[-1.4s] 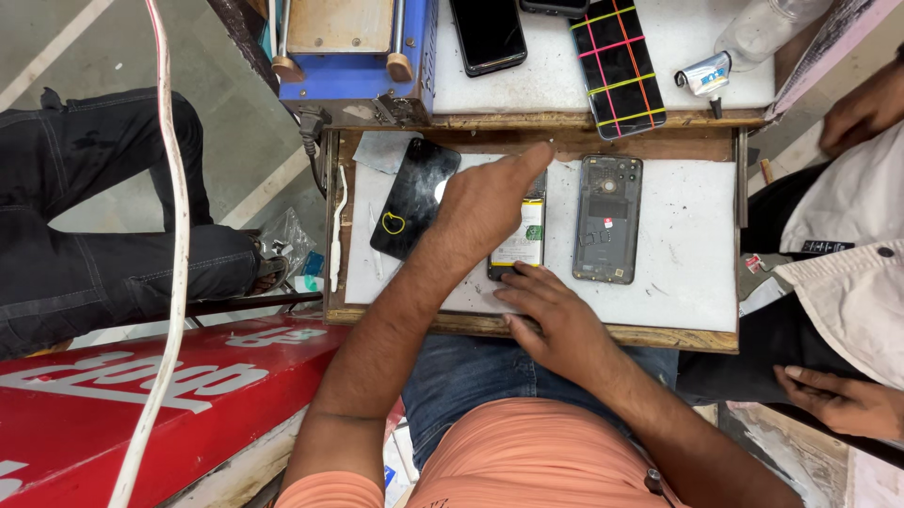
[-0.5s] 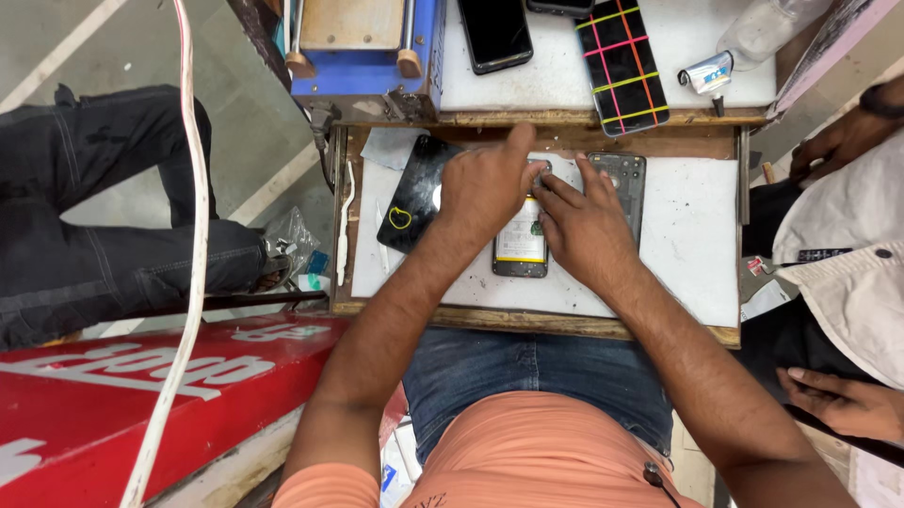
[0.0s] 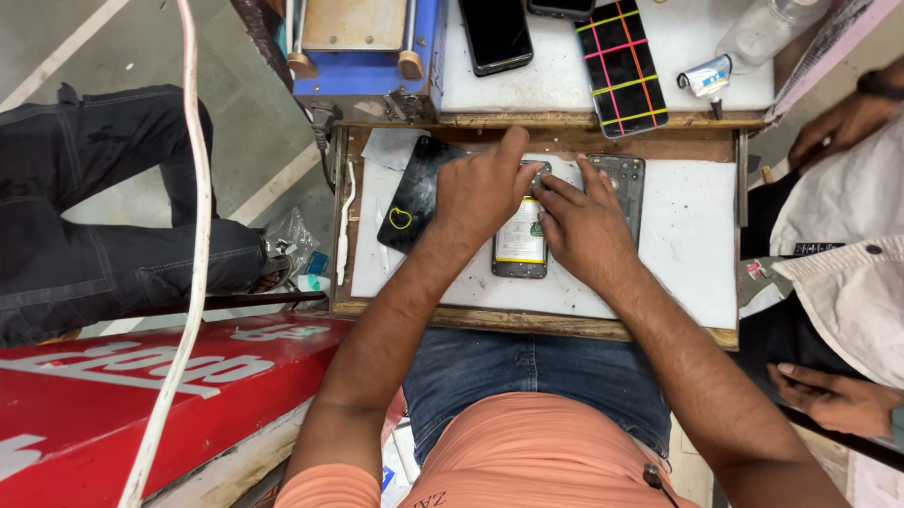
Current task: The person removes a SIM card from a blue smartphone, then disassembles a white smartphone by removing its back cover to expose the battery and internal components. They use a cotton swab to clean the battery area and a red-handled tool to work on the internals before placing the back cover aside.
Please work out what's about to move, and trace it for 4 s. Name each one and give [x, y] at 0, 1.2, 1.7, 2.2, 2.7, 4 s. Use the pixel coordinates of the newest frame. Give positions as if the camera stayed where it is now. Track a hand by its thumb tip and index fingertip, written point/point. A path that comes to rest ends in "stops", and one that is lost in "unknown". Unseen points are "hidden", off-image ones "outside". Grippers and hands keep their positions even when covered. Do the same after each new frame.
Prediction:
left hand: [534, 169]/[513, 149] [536, 174]/[522, 149] [545, 173]/[527, 153] [538, 167]/[524, 149] [549, 186]/[562, 153] [535, 199]/[560, 160]
right hand: [543, 218]/[537, 189] [543, 222]/[541, 194] [549, 213]/[550, 192] [623, 213]/[620, 200] [642, 205]/[637, 193] [510, 282]/[515, 262]

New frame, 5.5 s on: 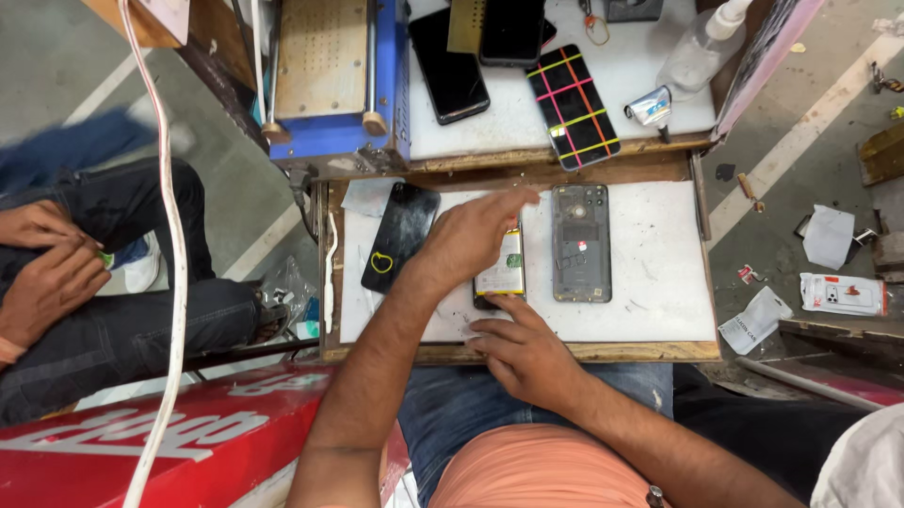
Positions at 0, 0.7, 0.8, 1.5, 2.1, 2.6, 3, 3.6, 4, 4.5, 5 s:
red-handled screwdriver: hidden [509, 203] [513, 206] [536, 222] [497, 190] [519, 189] [516, 182] [513, 172] [510, 177] [548, 210] [483, 188]
left hand: [521, 219]/[537, 192] [524, 211]/[516, 182] [523, 215]/[523, 186] [553, 221]/[531, 193] [509, 187]/[495, 162] [524, 184]/[532, 165] [529, 183]/[516, 163] [527, 176]/[504, 157] [520, 186]/[511, 159] [558, 208]/[538, 178] [495, 188]/[477, 164]
right hand: [492, 357]/[473, 344] [645, 260]/[625, 265] [666, 250]/[647, 254] [585, 251]/[588, 242] [613, 243]/[609, 229] [613, 242]/[610, 229] [612, 242]/[609, 227] [610, 240]/[607, 228] [611, 242]/[607, 228] [584, 237]/[589, 229] [618, 224]/[614, 217]

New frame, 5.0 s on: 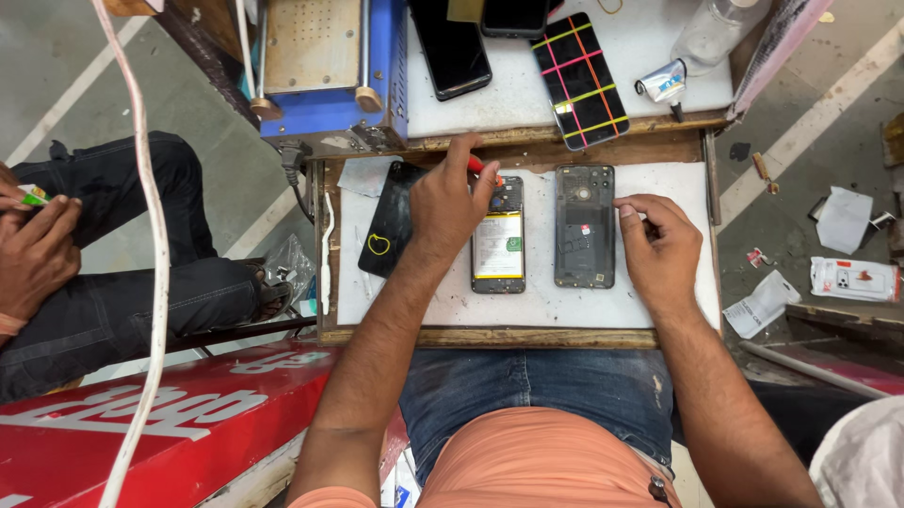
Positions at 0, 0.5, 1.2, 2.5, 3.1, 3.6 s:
red-handled screwdriver: [483, 169] [497, 176] [493, 154] [489, 170] [489, 161] hidden
left hand: [495, 169]/[477, 144] [503, 180]/[513, 152] [511, 158]/[487, 138] [503, 165]/[482, 138] [499, 161]/[485, 135] [524, 158]/[505, 139]
right hand: [624, 208]/[619, 201] [621, 209]/[616, 202] [622, 209]/[617, 202] [522, 202]/[526, 192] [496, 319]/[492, 296] [487, 323]/[483, 299]

